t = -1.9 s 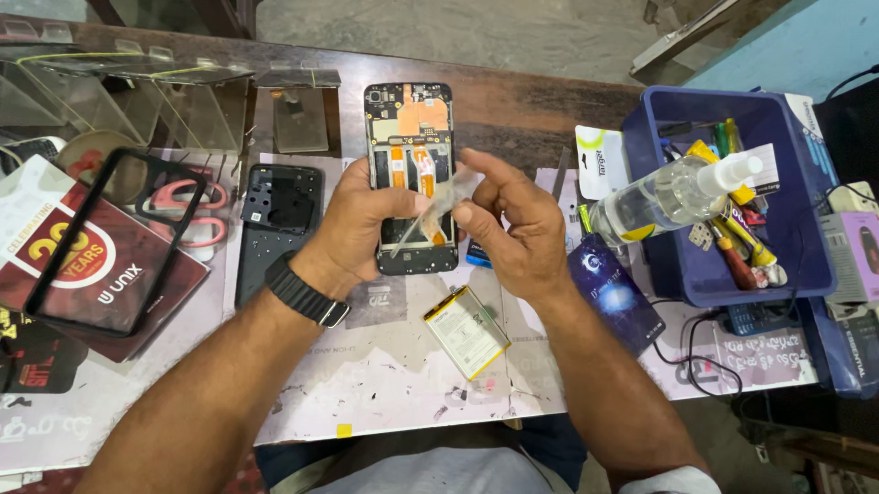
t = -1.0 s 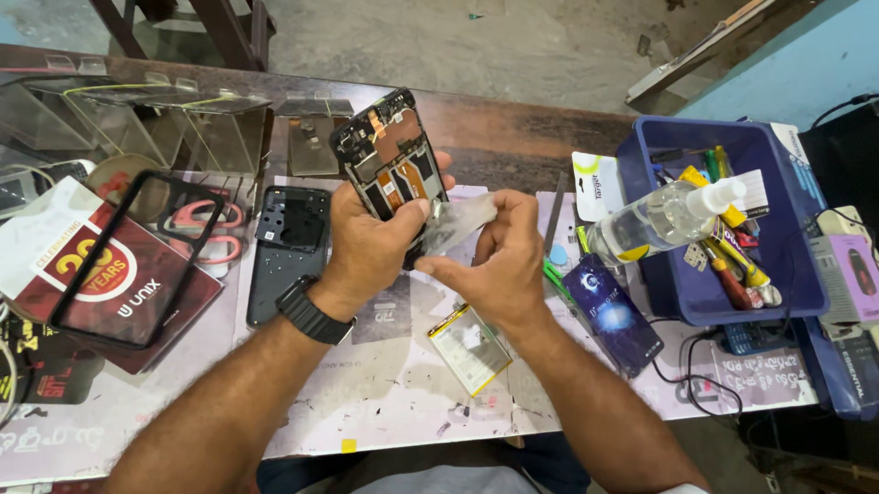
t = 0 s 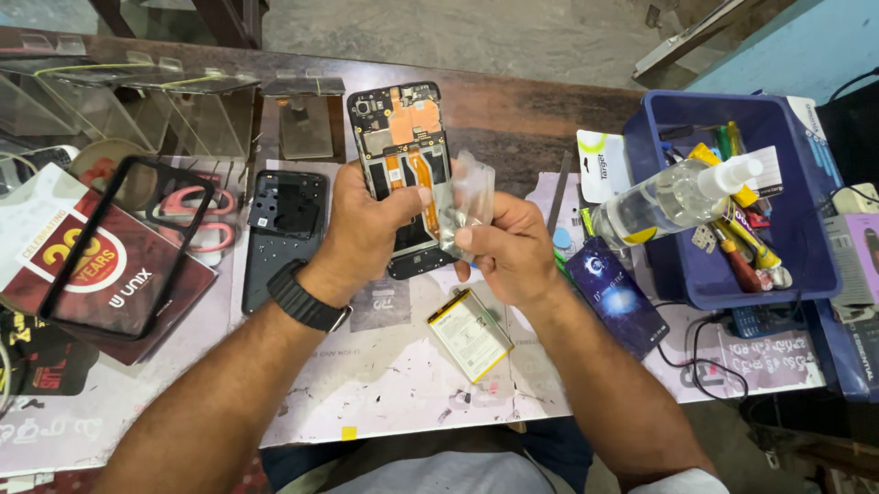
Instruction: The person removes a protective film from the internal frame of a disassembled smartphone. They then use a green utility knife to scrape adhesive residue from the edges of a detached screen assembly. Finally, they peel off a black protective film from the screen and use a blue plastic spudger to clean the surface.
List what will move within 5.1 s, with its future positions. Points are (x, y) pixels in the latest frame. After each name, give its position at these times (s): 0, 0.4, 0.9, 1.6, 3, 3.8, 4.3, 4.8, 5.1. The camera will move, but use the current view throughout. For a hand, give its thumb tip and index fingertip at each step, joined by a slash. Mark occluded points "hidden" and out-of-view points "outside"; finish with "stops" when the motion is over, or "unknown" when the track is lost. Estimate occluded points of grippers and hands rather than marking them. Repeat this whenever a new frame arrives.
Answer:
opened smartphone frame with orange ribbon cables: (405, 178) (413, 181) (412, 182) (420, 189) (427, 206) (413, 191) (407, 201) (420, 191) (424, 191)
clear plastic protective film: (467, 202) (473, 205) (478, 201) (472, 207) (526, 164) (481, 165) hidden hidden hidden
left hand: (422, 192)/(439, 161) (428, 197)/(436, 177) (423, 196)/(441, 171) (432, 200)/(441, 186) (435, 225)/(459, 187) (419, 214)/(447, 167) (414, 183)/(436, 171) (410, 173)/(460, 186) (419, 175)/(460, 182)
right hand: (465, 235)/(459, 228) (475, 230)/(467, 223) (485, 228)/(465, 216) (476, 228)/(466, 228) (530, 188)/(550, 170) (520, 187)/(505, 173) (543, 118)/(547, 134) (452, 256)/(456, 191) (458, 231)/(460, 195)

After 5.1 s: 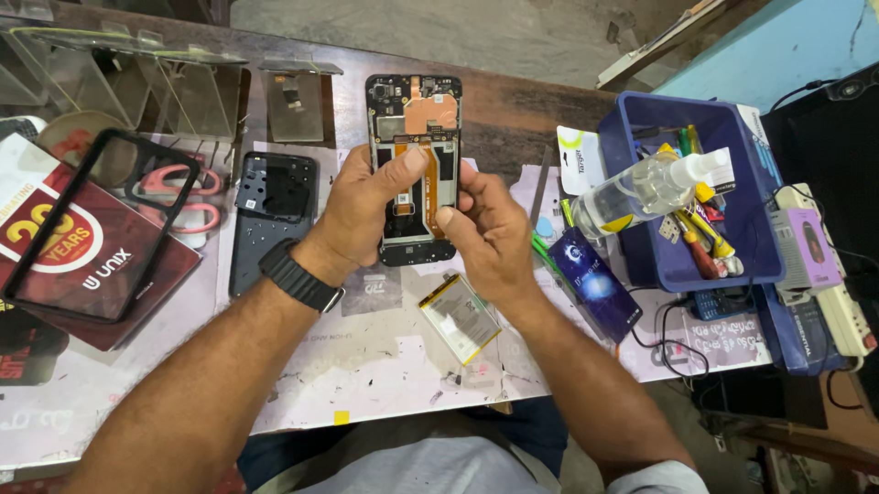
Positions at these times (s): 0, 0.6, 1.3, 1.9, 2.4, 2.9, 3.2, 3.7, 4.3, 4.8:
opened smartphone frame with orange ribbon cables: (415, 170) (420, 173) (415, 166) (403, 159) (412, 161) (412, 167) (408, 167) (401, 163) stops
left hand: (416, 151)/(451, 162) (402, 139)/(462, 166) (386, 160)/(450, 147) (349, 130)/(438, 134) (403, 185)/(437, 140) (403, 203)/(443, 144) (384, 191)/(434, 139) (355, 165)/(429, 138) (389, 194)/(431, 146) (387, 186)/(429, 147)
right hand: (445, 212)/(447, 177) (468, 207)/(466, 182) (464, 239)/(465, 205) (456, 247)/(472, 202) (436, 242)/(448, 206) (448, 241)/(469, 204) (454, 253)/(481, 205) (458, 267)/(484, 226) (439, 253)/(457, 228) (436, 254)/(449, 225)

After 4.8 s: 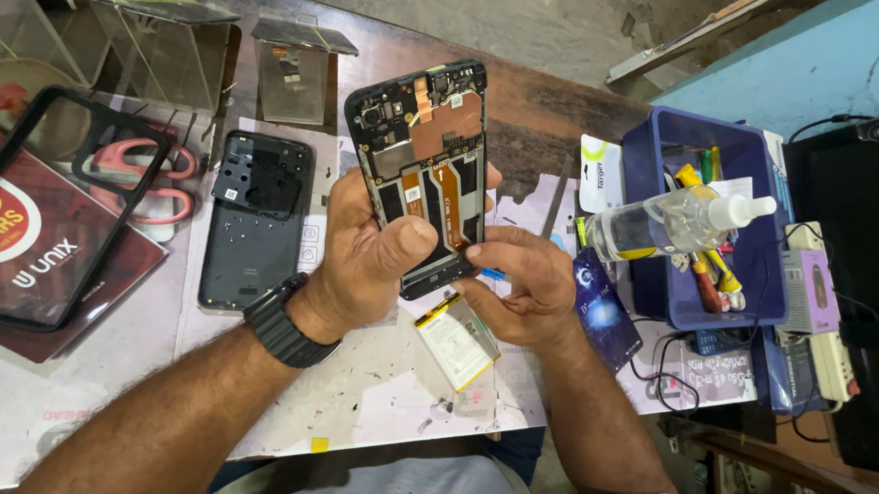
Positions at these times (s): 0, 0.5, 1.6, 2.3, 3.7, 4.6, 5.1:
opened smartphone frame with orange ribbon cables: (427, 182) (425, 178) (448, 203) (452, 254) (450, 218) (447, 213) (463, 239)
left hand: (427, 229)/(470, 172) (405, 204)/(463, 151) (449, 303)/(485, 171) (476, 273)/(500, 216) (485, 255)/(499, 233) (483, 248)/(498, 228) (507, 263)/(517, 231)
right hand: (452, 280)/(473, 254) (450, 284)/(462, 253) (469, 279)/(508, 240) (487, 266)/(519, 252) (558, 252)/(569, 227) (551, 247)/(561, 223) (540, 241)/(550, 214)

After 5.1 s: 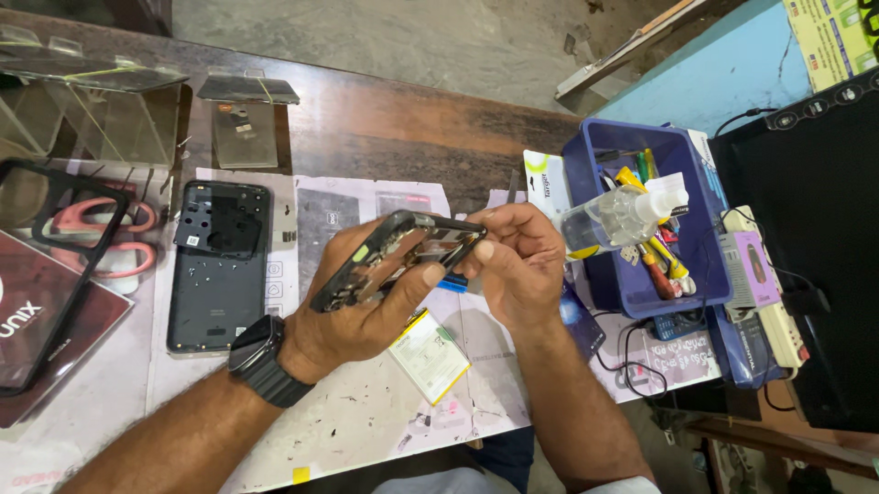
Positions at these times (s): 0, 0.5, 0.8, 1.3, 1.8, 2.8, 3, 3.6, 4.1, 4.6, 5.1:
opened smartphone frame with orange ribbon cables: (408, 255) (404, 252) (401, 241) (412, 264) (407, 259) (411, 262) (410, 263) (411, 260) (380, 204) (384, 213) (419, 269)
left hand: (442, 271)/(451, 241) (436, 270)/(443, 239) (432, 264)/(441, 239) (445, 278)/(446, 241) (444, 274)/(443, 244) (443, 274)/(447, 243) (444, 275)/(446, 242) (443, 273)/(452, 244) (401, 219)/(409, 197) (398, 227)/(405, 209) (422, 291)/(425, 276)
right hand: (484, 248)/(490, 222) (485, 245)/(490, 222) (487, 248)/(493, 222) (465, 251)/(490, 218) (471, 253)/(489, 223) (471, 249)/(481, 224) (474, 252)/(484, 225) (474, 245)/(480, 226) (467, 257)/(466, 221) (447, 273)/(448, 229) (454, 263)/(453, 234)

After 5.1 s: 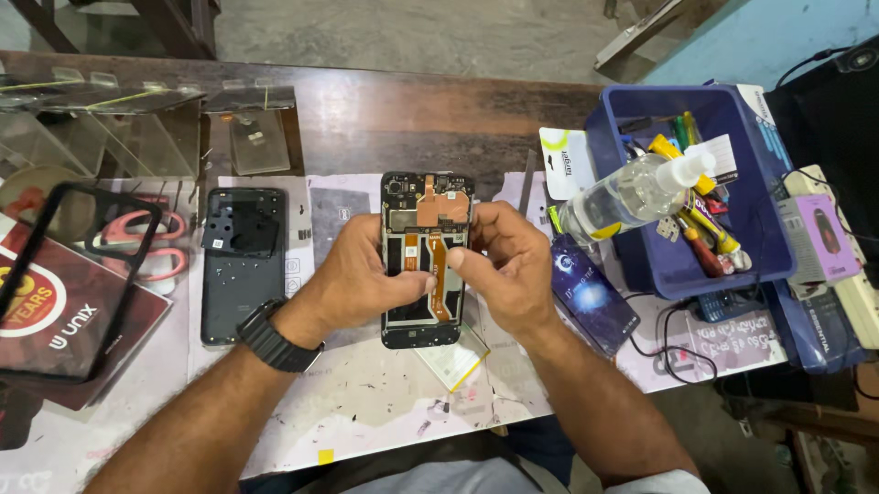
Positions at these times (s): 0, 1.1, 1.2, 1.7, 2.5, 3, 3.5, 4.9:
opened smartphone frame with orange ribbon cables: (423, 261) (431, 250) (430, 248) (415, 253) (415, 259) (414, 252) (401, 229) (365, 195)
left hand: (428, 281)/(430, 267) (418, 247)/(447, 219) (412, 239)/(447, 216) (393, 203)/(442, 218) (410, 214)/(449, 237) (401, 205)/(438, 225) (373, 183)/(415, 199) (315, 164)/(390, 141)
right hand: (457, 253)/(455, 223) (461, 211)/(460, 208) (461, 211)/(469, 197) (426, 239)/(433, 214) (429, 239)/(436, 231) (426, 242)/(428, 234) (420, 255)/(427, 247) (406, 263)/(414, 263)

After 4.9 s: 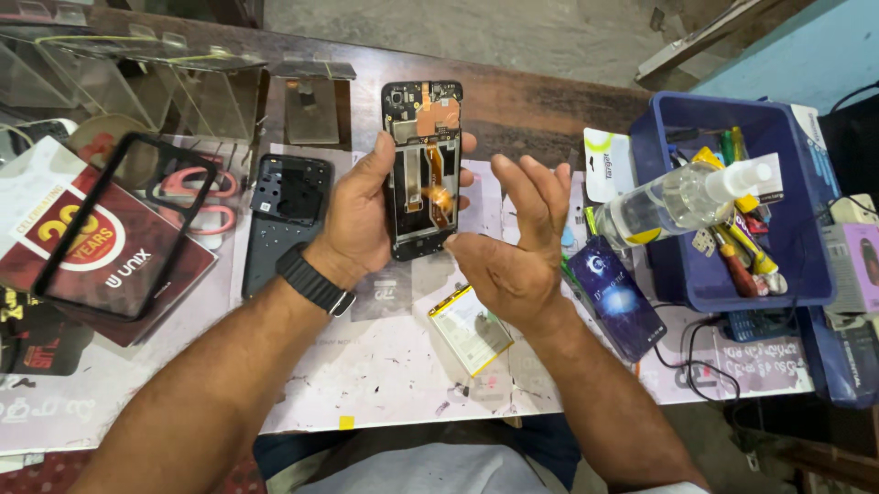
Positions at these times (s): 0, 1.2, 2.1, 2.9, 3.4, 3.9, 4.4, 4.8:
opened smartphone frame with orange ribbon cables: (422, 170) (434, 170) (309, 121) (208, 88) (254, 73) (359, 116) (410, 157) (428, 162)
white phone battery with yellow edges: (471, 329) (471, 329) (478, 341) (311, 245) (291, 246) (285, 239) (279, 232) (279, 232)
left hand: (381, 133)/(450, 121) (385, 129)/(468, 130) (191, 58)/(305, 67) (55, 9)/(194, 18) (127, 7)/outside (287, 59)/(386, 47) (356, 107)/(442, 102) (374, 115)/(459, 113)
right hand: (451, 242)/(460, 242) (508, 213)/(544, 186) (472, 350)/(492, 318) (340, 235)/(347, 222) (318, 237)/(330, 214) (382, 246)/(396, 231) (421, 276)/(468, 178) (410, 263)/(470, 177)

